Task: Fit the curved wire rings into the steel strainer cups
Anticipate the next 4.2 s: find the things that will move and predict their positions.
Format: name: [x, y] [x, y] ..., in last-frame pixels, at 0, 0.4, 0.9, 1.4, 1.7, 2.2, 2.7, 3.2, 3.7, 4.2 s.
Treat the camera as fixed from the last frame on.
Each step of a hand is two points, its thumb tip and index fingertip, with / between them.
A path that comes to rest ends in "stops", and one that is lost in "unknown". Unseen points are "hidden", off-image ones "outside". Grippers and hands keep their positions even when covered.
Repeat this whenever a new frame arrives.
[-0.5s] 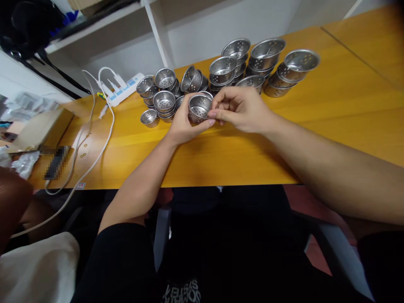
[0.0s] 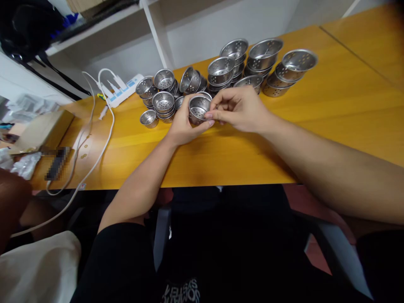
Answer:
steel strainer cup: [199, 109] [199, 108] [197, 104] [190, 101] [154, 101] [118, 101] [135, 109] stops
stack of steel strainer cups: hidden hidden hidden [202, 104] [202, 104] [202, 104] [202, 104] [200, 102] [207, 95] [213, 86]
stack of steel strainer cups: hidden hidden hidden hidden [226, 101] [226, 101] [226, 101] [227, 101] [234, 95] [241, 85]
left hand: [210, 125]/[203, 94] [210, 125]/[204, 95] [206, 120]/[198, 90] [202, 116]/[188, 86] unknown
right hand: [203, 123]/[209, 116] [204, 125]/[211, 117] [203, 114]/[204, 108] [204, 117]/[197, 97] [210, 109]/[205, 92] [207, 111]/[205, 100] [206, 118]/[203, 113] [198, 141]/[186, 113] [202, 129]/[195, 102] [208, 119]/[201, 97]

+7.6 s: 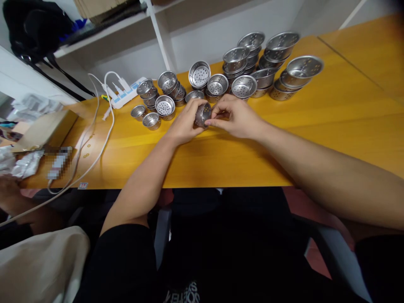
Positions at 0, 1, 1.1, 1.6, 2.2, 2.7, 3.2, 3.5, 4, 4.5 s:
steel strainer cup: [203, 115] [191, 118] [193, 120] [193, 120] [193, 120] [193, 120] [193, 120] [193, 120] [193, 120] hidden
steel strainer cup: [165, 106] [165, 106] [165, 106] [165, 106] [173, 93] [204, 111] [201, 112] [201, 108] [187, 108] [191, 113]
left hand: [208, 128]/[208, 104] [194, 127]/[189, 106] [187, 114]/[180, 100] [176, 115]/[161, 106] [184, 106]/[172, 99] [212, 124]/[213, 98] [209, 122]/[208, 99] [209, 122]/[203, 96] [196, 119]/[187, 96] [197, 124]/[189, 102]
right hand: [201, 124]/[211, 121] [214, 130]/[219, 124] [215, 130]/[219, 125] [214, 127]/[214, 123] [207, 119]/[207, 114] [201, 121]/[201, 119] [208, 110]/[213, 119] [209, 114]/[212, 117] [210, 126]/[217, 122] [212, 127]/[212, 122]

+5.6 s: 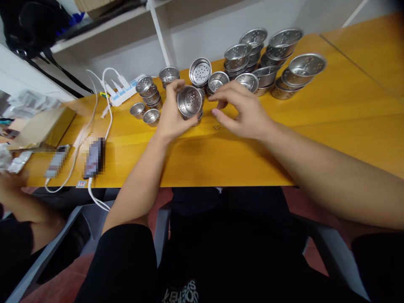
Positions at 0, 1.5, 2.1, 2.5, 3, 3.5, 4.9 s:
steel strainer cup: [151, 117] [151, 117] [151, 117] [151, 117] hidden hidden [179, 91]
steel strainer cup: [189, 101] [197, 112] [190, 103] [189, 106] [188, 107] [188, 107] hidden
left hand: [205, 117]/[186, 82] [209, 129]/[204, 98] [193, 121]/[188, 87] [194, 119]/[186, 95] [170, 106]/[158, 95] unknown
right hand: [206, 116]/[200, 103] [202, 127]/[205, 122] [213, 117]/[214, 112] [211, 127]/[214, 124] [212, 127]/[214, 124] [211, 118]/[209, 115] [211, 113]/[211, 106]

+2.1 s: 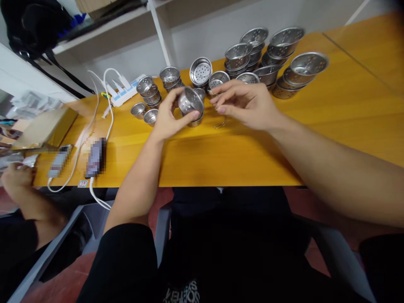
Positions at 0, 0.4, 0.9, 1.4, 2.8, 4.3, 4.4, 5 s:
steel strainer cup: [138, 110] [138, 110] [138, 110] [138, 110] [138, 110] [124, 89] [135, 79] [203, 100]
steel strainer cup: [151, 117] [151, 117] hidden hidden [179, 91] [191, 101] stops
left hand: [194, 120]/[189, 87] [194, 118]/[187, 95] [170, 106]/[158, 95] unknown
right hand: [213, 117]/[214, 112] [212, 127]/[215, 124] [213, 127]/[214, 124] [211, 118]/[210, 115] [212, 113]/[211, 106] [210, 116]/[208, 110] [212, 108]/[207, 97] [206, 119]/[205, 106]

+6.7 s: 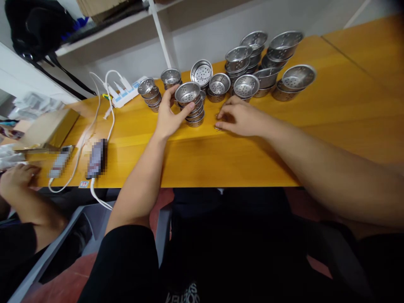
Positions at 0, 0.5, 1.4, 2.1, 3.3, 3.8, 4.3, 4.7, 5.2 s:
steel strainer cup: [146, 87] [147, 88] [139, 75] [210, 104] [199, 116] [198, 124] [188, 139] [170, 120] [172, 122]
steel strainer cup: hidden hidden [146, 80] [206, 120] [186, 121] [183, 128] [175, 140] [159, 123] [157, 119]
left hand: [193, 107]/[182, 87] [160, 104]/[149, 95] [154, 86]/[142, 93] [217, 127]/[207, 100] [210, 126]/[204, 109] [204, 131]/[196, 124] [189, 148]/[190, 139] [173, 125]/[168, 117] [171, 131]/[163, 116]
right hand: [213, 126]/[216, 122] [211, 126]/[215, 122] [212, 120]/[213, 115] [212, 128]/[213, 110] [213, 131]/[209, 127] [209, 138]/[212, 135] [206, 151]/[211, 145] [211, 129]/[219, 123] [212, 129]/[218, 126]

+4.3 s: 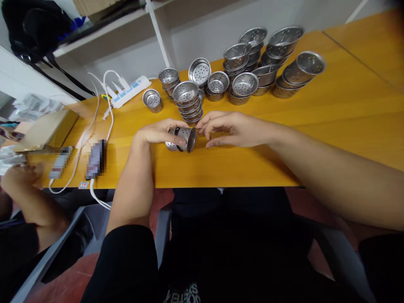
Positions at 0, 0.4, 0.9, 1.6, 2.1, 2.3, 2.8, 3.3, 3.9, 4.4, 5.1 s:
steel strainer cup: [186, 139] [168, 120] [170, 122] [170, 118] [171, 113] [171, 113] [171, 113] [171, 113] [171, 113] hidden hidden
steel strainer cup: [173, 141] [157, 124] [155, 119] [168, 96] [202, 105] [197, 106] [198, 108] [155, 83] [167, 109] stops
left hand: [187, 148]/[189, 139] [171, 125]/[167, 117] [170, 131]/[161, 116] [191, 111]/[158, 73] [211, 125]/[205, 87] [215, 121]/[200, 87] [216, 123]/[201, 89] [174, 96]/[144, 64] [176, 117]/[167, 100] [178, 120]/[170, 102] [159, 111]/[151, 110]
right hand: [205, 152]/[209, 145] [209, 129]/[217, 123] [211, 129]/[217, 125] [215, 108]/[215, 107] [202, 133]/[191, 119] [200, 128]/[198, 113] [202, 125]/[204, 118] [203, 120]/[202, 107] [212, 127]/[216, 124] stops

